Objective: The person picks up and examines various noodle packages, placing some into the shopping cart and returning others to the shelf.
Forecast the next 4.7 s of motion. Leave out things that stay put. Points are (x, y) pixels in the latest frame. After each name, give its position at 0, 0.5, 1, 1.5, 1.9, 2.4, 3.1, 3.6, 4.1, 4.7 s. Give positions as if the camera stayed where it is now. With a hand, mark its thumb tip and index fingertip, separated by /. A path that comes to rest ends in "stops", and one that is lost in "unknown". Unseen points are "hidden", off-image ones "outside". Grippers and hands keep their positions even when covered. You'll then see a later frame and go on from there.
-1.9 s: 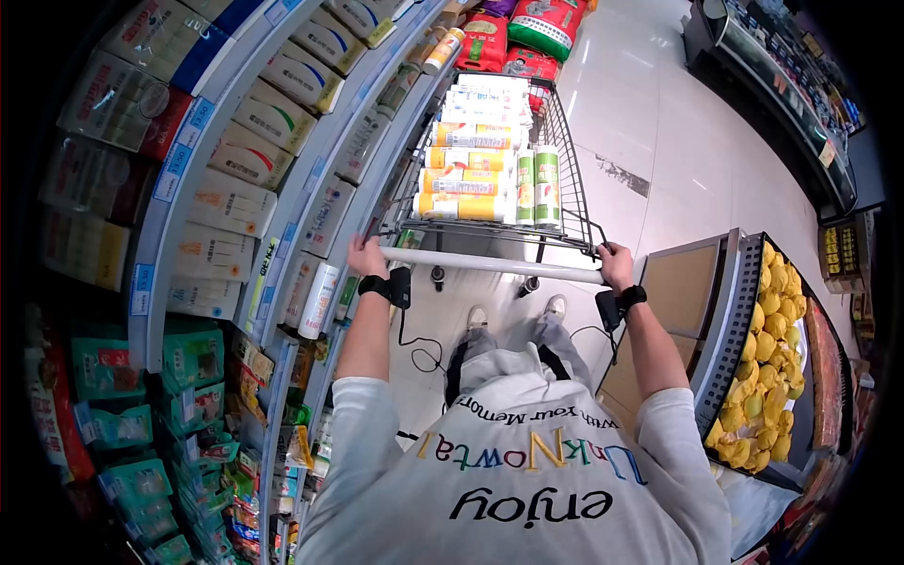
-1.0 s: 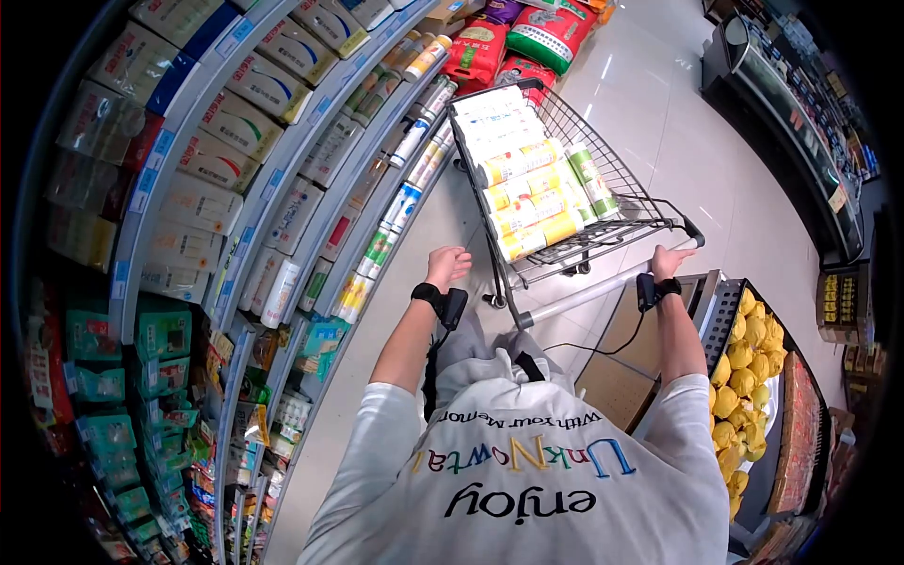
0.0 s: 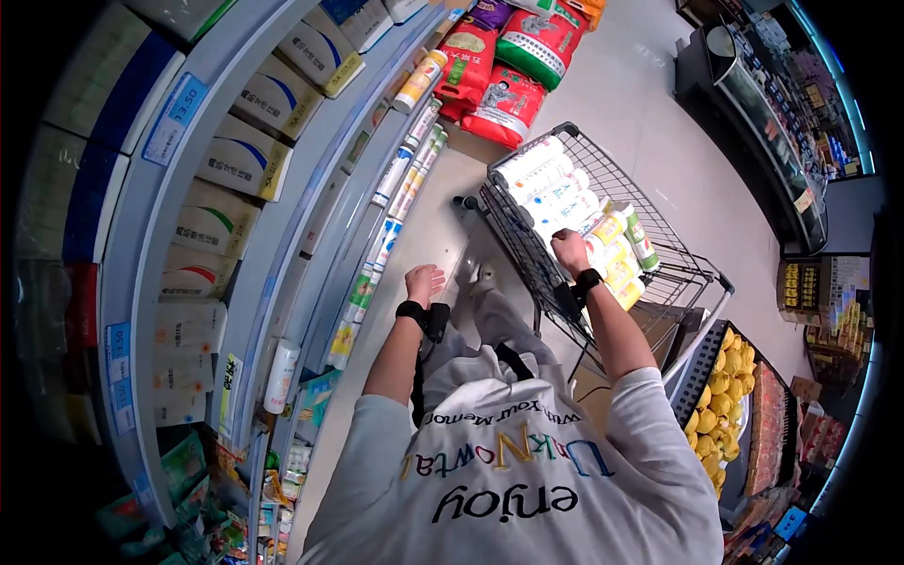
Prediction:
wire shopping cart: (596, 240) (625, 231) (627, 236) (646, 219) (633, 228) (626, 207) stops
yellow noodle roll: (605, 232) (605, 232) (605, 232) (605, 232) (605, 232) (605, 232) (625, 213) (536, 170) (450, 203) (419, 179)
left hand: (430, 264)/(435, 262) (523, 187)/(524, 189) (582, 192)/(583, 194) (588, 191)/(588, 194) (596, 197)/(596, 200) (582, 204)/(582, 208) (532, 210)/(530, 212) (504, 172)/(508, 176) (402, 177)/(434, 164) (348, 204)/(375, 164)
right hand: (557, 237)/(555, 234) (692, 270)/(689, 269) (681, 329)/(694, 327) (734, 321)/(739, 315) (703, 346)/(707, 348) (655, 219)/(672, 224) (625, 198)/(645, 201) (535, 163)/(543, 147) (489, 188)/(475, 194) (498, 168)/(476, 179)

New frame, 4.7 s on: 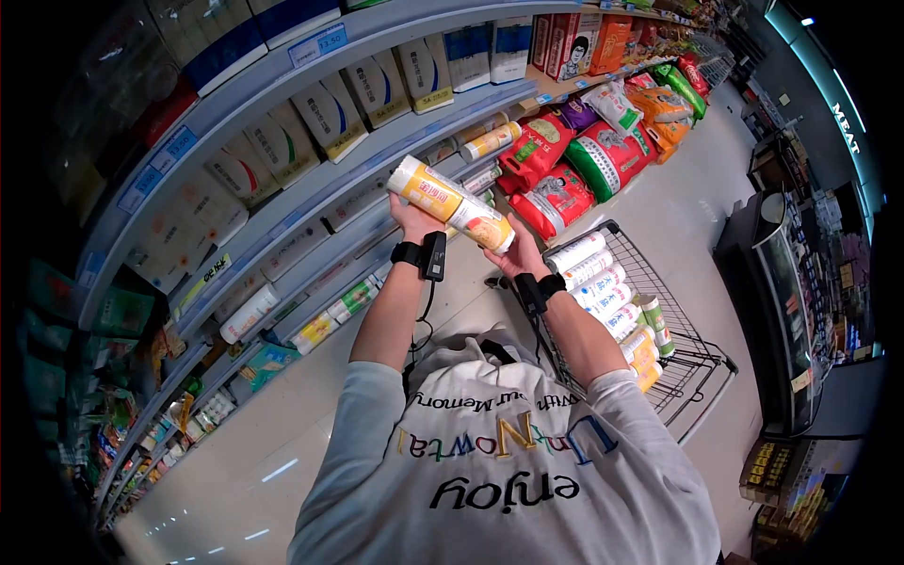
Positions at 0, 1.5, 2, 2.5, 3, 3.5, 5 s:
yellow noodle roll: (451, 205) (473, 187) (497, 216) (501, 174) (478, 121) stops
left hand: (389, 183)/(423, 168) (404, 172)/(421, 171) (450, 194)/(463, 203) (470, 181)/(470, 187) (465, 133)/(452, 130) (466, 131)/(458, 132) (554, 287)/(551, 289)
right hand: (513, 212)/(493, 217) (531, 164)/(517, 172) (540, 201)/(529, 214) (523, 152)/(521, 154) (496, 110)/(504, 97) (501, 115)/(512, 101) (622, 308)/(620, 304)

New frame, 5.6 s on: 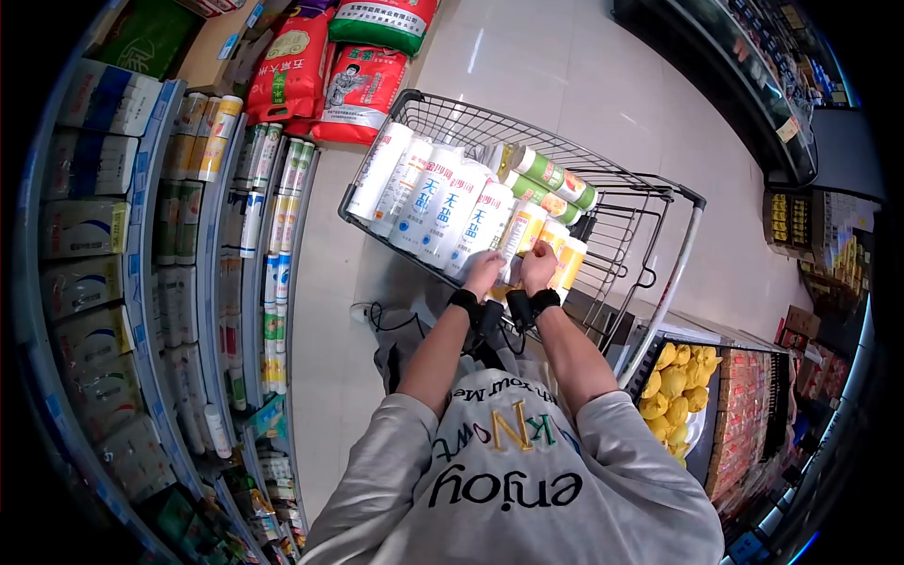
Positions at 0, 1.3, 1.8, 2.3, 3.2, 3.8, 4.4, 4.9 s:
yellow noodle roll: (521, 240) (254, 244) (202, 328) (206, 303) (236, 313) (272, 251) (205, 137) (202, 137)
yellow noodle roll: (549, 246) (532, 281) stops
left hand: (502, 256)/(503, 253) (254, 249)/(262, 230) (120, 338)/(139, 294) (117, 318)/(134, 275) (156, 326)/(170, 295) (220, 278)/(228, 266) (188, 171)/(190, 172) (213, 184)/(215, 182)
right hand: (532, 247)/(538, 237) (320, 262)/(302, 263) (255, 331)/(241, 336) (261, 300)/(245, 309) (285, 309)/(271, 318) (287, 200)/(291, 207) (208, 118)/(209, 95) (232, 140)/(231, 131)

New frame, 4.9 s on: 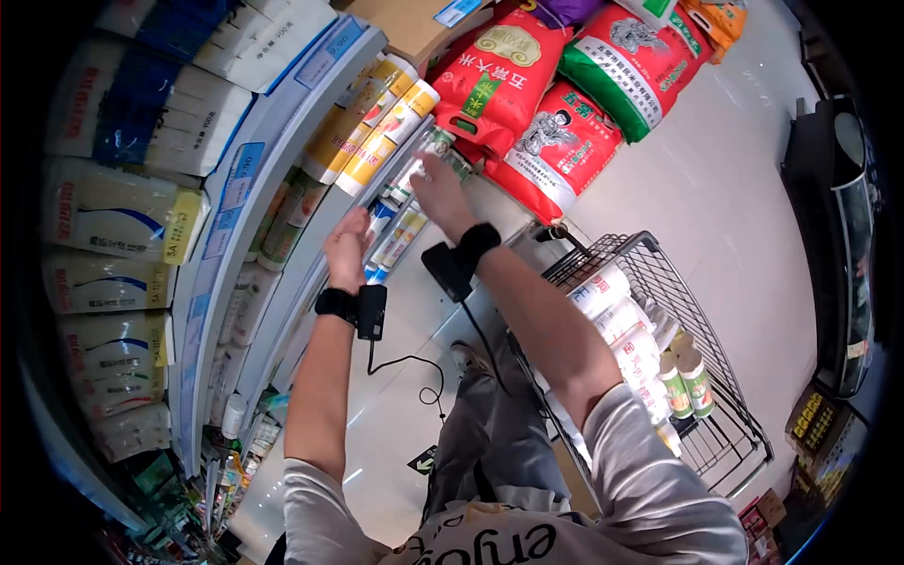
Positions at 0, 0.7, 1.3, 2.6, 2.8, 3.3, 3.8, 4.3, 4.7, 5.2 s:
yellow noodle roll: (639, 493) (639, 493) (640, 466) (308, 528) (290, 529) (271, 538) (270, 532) (283, 521) (356, 461) (380, 216)
left hand: (358, 214)/(360, 206) (572, 426)/(579, 417) (564, 464)/(569, 454) (240, 482)/(261, 471) (218, 491)/(235, 472) (220, 500)/(218, 495) (223, 495)/(219, 490) (233, 488)/(232, 481) (285, 444)/(305, 431) (335, 253)/(334, 237)
right hand: (418, 174)/(419, 152) (623, 439)/(627, 426) (621, 464)/(633, 472) (382, 511)/(367, 495) (367, 507)/(352, 488) (314, 519)/(307, 491) (299, 524)/(295, 486) (316, 510)/(319, 475) (409, 409)/(402, 395) (421, 187)/(427, 143)

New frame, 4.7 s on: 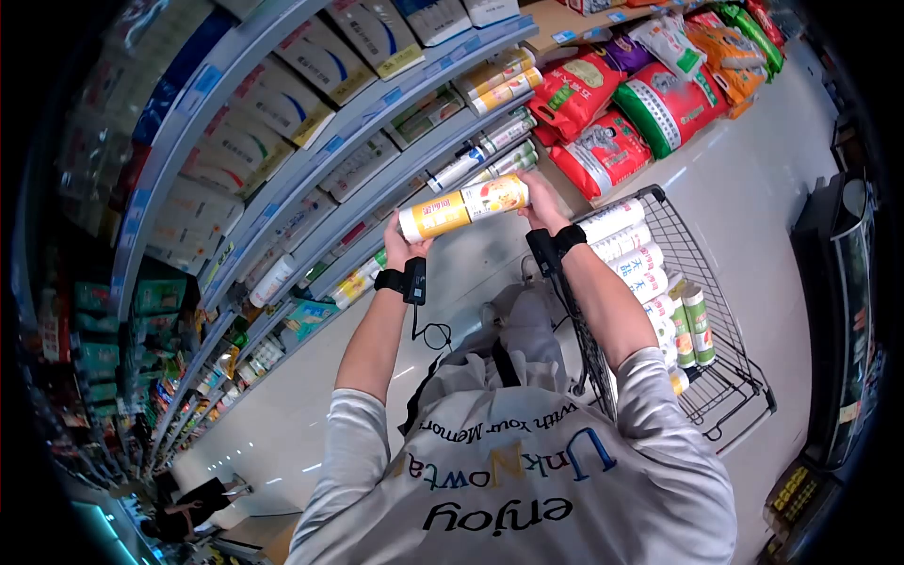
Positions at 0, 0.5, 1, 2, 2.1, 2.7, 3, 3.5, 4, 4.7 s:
yellow noodle roll: (465, 208) (514, 103) (479, 55) (495, 61) (495, 61) (495, 61) (495, 61) hidden hidden hidden
yellow noodle roll: (678, 381) (678, 381) (678, 381) (678, 381) (678, 381) (670, 379) (674, 366) (606, 289) (383, 264) (365, 227)
left hand: (396, 205)/(413, 207) (479, 117)/(475, 116) (465, 65)/(459, 63) (557, 219)/(557, 217) (592, 254)/(594, 253) (646, 366)/(642, 369) (654, 358)/(650, 368) (583, 229)/(609, 249) (363, 195)/(409, 190) (317, 168)/(361, 153)
right hand: (521, 168)/(512, 173) (537, 99)/(541, 86) (503, 39)/(503, 27) (637, 255)/(640, 245) (660, 311)/(668, 303) (655, 378)/(669, 395) (664, 358)/(670, 363) (604, 252)/(612, 246) (464, 260)/(436, 260) (446, 239)/(416, 239)

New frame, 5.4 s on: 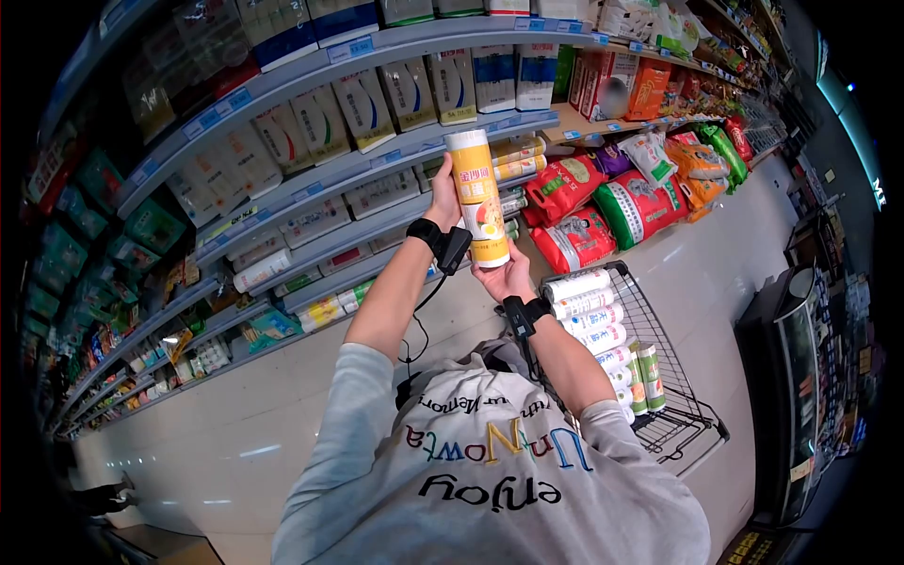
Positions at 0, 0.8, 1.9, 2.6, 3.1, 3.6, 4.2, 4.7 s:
yellow noodle roll: (479, 199) (488, 229) (516, 153) stops
green noodle roll: (651, 377) (651, 377) (651, 377) (651, 377) (650, 375) (639, 351) (529, 291) (489, 259)
right hand: (512, 232)/(484, 229) (525, 213)/(524, 215) (537, 167)/(539, 156) (602, 351)/(604, 345) (646, 382)/(665, 370) (634, 350)/(645, 349) (559, 309)/(535, 312) (523, 290)/(499, 287)

